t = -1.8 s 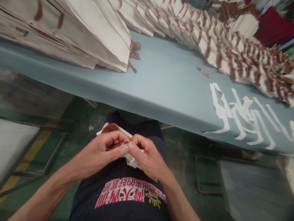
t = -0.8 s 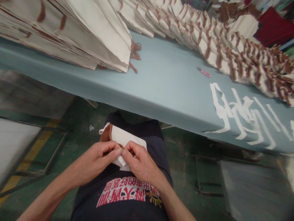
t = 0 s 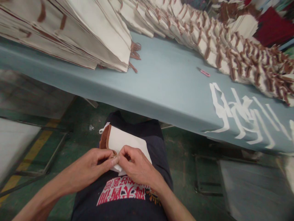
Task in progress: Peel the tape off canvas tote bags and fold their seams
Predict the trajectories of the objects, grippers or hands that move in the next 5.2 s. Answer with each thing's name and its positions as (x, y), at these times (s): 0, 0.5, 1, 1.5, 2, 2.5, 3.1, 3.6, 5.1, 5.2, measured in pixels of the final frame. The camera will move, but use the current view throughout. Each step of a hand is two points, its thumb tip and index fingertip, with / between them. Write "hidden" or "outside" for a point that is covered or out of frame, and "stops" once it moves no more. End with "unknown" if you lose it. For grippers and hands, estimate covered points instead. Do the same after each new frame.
left hand: (120, 158)/(107, 170) (122, 150)/(112, 165) (124, 145)/(115, 159) (124, 144)/(116, 156) (125, 145)/(116, 156) (124, 144)/(116, 153) (124, 144)/(115, 152) (126, 142)/(117, 151) stops
right hand: (116, 157)/(122, 163) (119, 152)/(125, 157) (122, 148)/(127, 154) (122, 148)/(127, 154) (123, 147)/(128, 154) (123, 146)/(129, 154) (123, 146)/(128, 154) (123, 145)/(129, 153) stops

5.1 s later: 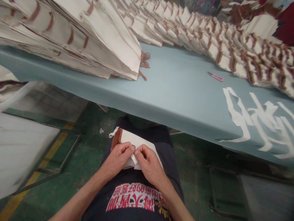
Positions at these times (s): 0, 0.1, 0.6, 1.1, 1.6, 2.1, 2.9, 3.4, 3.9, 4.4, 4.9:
cream canvas tote bag with brown lining: (134, 145) (134, 145) (135, 144) (136, 145) (138, 149) (137, 154) (137, 152) (136, 159) (141, 164) (138, 166) (138, 168)
left hand: (137, 148)/(128, 156) (137, 148)/(128, 156) (137, 147)/(128, 156) (137, 148)/(129, 158) (136, 152)/(127, 163) (136, 160)/(129, 169) (137, 158)/(131, 168) (135, 152)/(123, 159) (140, 151)/(126, 156) (137, 153)/(123, 157) (135, 155)/(126, 158)
right hand: (134, 150)/(138, 159) (134, 150)/(138, 159) (134, 150)/(137, 158) (134, 151)/(139, 159) (135, 156)/(140, 164) (137, 161)/(142, 169) (137, 157)/(141, 166) (139, 151)/(141, 156) (141, 146)/(135, 150) (139, 145)/(141, 157) (142, 152)/(140, 156)

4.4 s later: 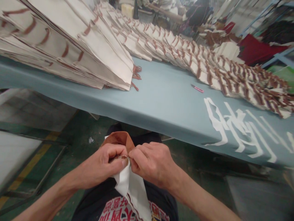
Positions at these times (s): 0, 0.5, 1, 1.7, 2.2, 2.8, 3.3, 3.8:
cream canvas tote bag with brown lining: (130, 176) (131, 177) (134, 175) (134, 178) (134, 179) (134, 179) (133, 180) (132, 186)
left hand: (130, 162)/(116, 168) (127, 164)/(118, 169) (136, 156)/(123, 163) (133, 165)/(122, 174) (129, 166)/(119, 173) (132, 156)/(119, 168) (129, 158)/(121, 177) (140, 174)/(125, 189)
right hand: (132, 154)/(134, 166) (135, 161)/(133, 165) (138, 156)/(139, 161) (135, 167)/(138, 170) (135, 167)/(139, 171) (133, 162)/(138, 167) (129, 173)/(138, 172) (132, 184)/(145, 183)

